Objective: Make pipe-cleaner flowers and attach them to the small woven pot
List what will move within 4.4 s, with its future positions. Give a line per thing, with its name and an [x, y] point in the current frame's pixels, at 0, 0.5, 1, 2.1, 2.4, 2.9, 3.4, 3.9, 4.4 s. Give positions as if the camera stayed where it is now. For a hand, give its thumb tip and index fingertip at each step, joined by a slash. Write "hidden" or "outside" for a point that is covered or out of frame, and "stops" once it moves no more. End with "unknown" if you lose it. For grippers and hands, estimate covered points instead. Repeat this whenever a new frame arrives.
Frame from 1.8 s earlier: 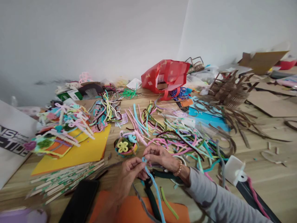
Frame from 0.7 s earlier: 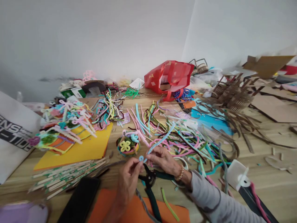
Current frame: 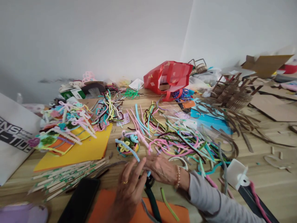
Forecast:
light blue pipe cleaner: [132, 152] [120, 163] [138, 170] [162, 139] [151, 139] [143, 147] [146, 135] [148, 144] [148, 144]
left hand: [141, 178]/[148, 174] [133, 178]/[140, 172] [136, 170]/[140, 172] [142, 165]/[148, 165] [147, 163]/[148, 165] [151, 167]/[150, 170] [147, 165]/[148, 169] [147, 165]/[148, 169] [149, 168]/[150, 172]
right hand: [145, 169]/[141, 170] [143, 172]/[143, 173] [143, 173]/[142, 172] [152, 155]/[150, 155] [152, 154]/[151, 152] [158, 149]/[160, 150] [169, 142]/[169, 143] [168, 146]/[173, 145] [163, 131]/[165, 134]

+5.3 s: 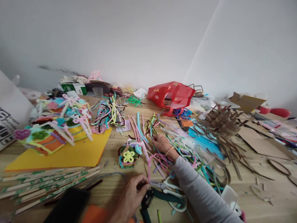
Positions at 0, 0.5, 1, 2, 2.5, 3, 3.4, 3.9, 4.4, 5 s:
mint green pipe cleaner: hidden [165, 137] [130, 193] [156, 202] [142, 201] [131, 212] [135, 214] [132, 217] [135, 221] [136, 220]
left hand: [151, 185]/[151, 190] [151, 185]/[150, 191] [153, 183]/[153, 191] [159, 199]/[163, 198] [151, 177]/[147, 185] [148, 177]/[144, 182] [146, 177]/[145, 182] [143, 179]/[144, 183] [146, 177]/[144, 185] [147, 175]/[144, 182]
right hand: [153, 141]/[153, 143] [170, 140]/[172, 147] [186, 150]/[185, 155] [152, 166]/[153, 173] [153, 163]/[152, 167] [150, 174]/[149, 178] [147, 174]/[147, 176] [147, 173]/[147, 170] [146, 172]/[147, 172] [149, 174]/[147, 172]

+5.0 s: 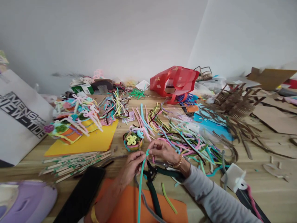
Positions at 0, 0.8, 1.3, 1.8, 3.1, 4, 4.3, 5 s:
mint green pipe cleaner: [140, 187] [146, 187] [145, 186] [160, 176] [117, 146] [133, 174] [133, 183] [136, 183]
left hand: [148, 155]/[146, 161] [149, 156]/[147, 162] [147, 158]/[145, 161] [135, 150]/[133, 149] [143, 160]/[148, 159] [143, 156]/[140, 162] unknown
right hand: [149, 153]/[149, 153] [147, 153]/[148, 153] [150, 150]/[149, 156] [145, 160]/[146, 157] [148, 153]/[143, 155] [145, 155]/[146, 156] stops

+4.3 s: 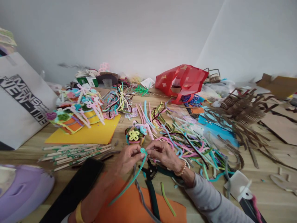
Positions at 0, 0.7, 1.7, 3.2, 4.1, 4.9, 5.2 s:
mint green pipe cleaner: [133, 180] [136, 179] [132, 179] [134, 181] [138, 181] [148, 174] [169, 168]

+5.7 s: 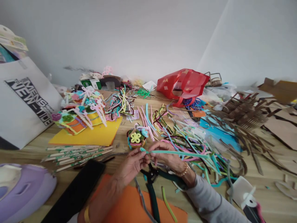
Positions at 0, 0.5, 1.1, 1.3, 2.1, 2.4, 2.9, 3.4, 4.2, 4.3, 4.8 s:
mint green pipe cleaner: [169, 152] [151, 138] [129, 146] [147, 153] [137, 172] [142, 174] [141, 173] [140, 170] [140, 170] [140, 171] [144, 154]
left hand: [147, 154]/[144, 153] [150, 158]/[150, 163] [144, 158]/[149, 158] [144, 156]/[148, 157] [148, 156]/[145, 162] [149, 157]/[147, 162] [148, 156]/[147, 159] [149, 155]/[145, 160] stops
right hand: [152, 155]/[150, 154] [151, 152]/[151, 152] [151, 154]/[147, 157] [151, 154]/[148, 156] [150, 155]/[149, 156] [149, 155]/[149, 156] [153, 148]/[151, 153] [149, 153]/[148, 154] [149, 154]/[148, 155] [149, 154]/[148, 156] [150, 151]/[150, 156]

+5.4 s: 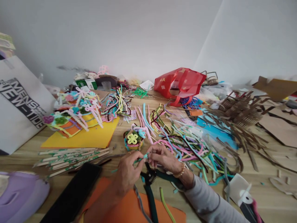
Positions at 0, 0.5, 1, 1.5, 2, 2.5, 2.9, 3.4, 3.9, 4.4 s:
mint green pipe cleaner: [139, 160] [139, 163] [139, 165] [140, 169] [139, 174] [144, 169] [146, 167] [142, 165] [143, 162] [150, 159]
left hand: [144, 159]/[145, 164] [146, 160]/[145, 164] [147, 162]/[146, 167] [148, 166]/[147, 172] [149, 167]/[150, 171] [146, 158]/[145, 162] [144, 154]/[144, 157] [144, 156]/[141, 158] [136, 151]/[136, 151] [139, 154]/[139, 153]
right hand: [146, 155]/[147, 159] [146, 158]/[146, 161] [146, 159]/[146, 161] [149, 162]/[147, 162] [149, 163]/[147, 163] [149, 167]/[146, 165] [149, 171]/[147, 165] [146, 177]/[141, 173] [149, 173]/[144, 176] [152, 159]/[146, 152]

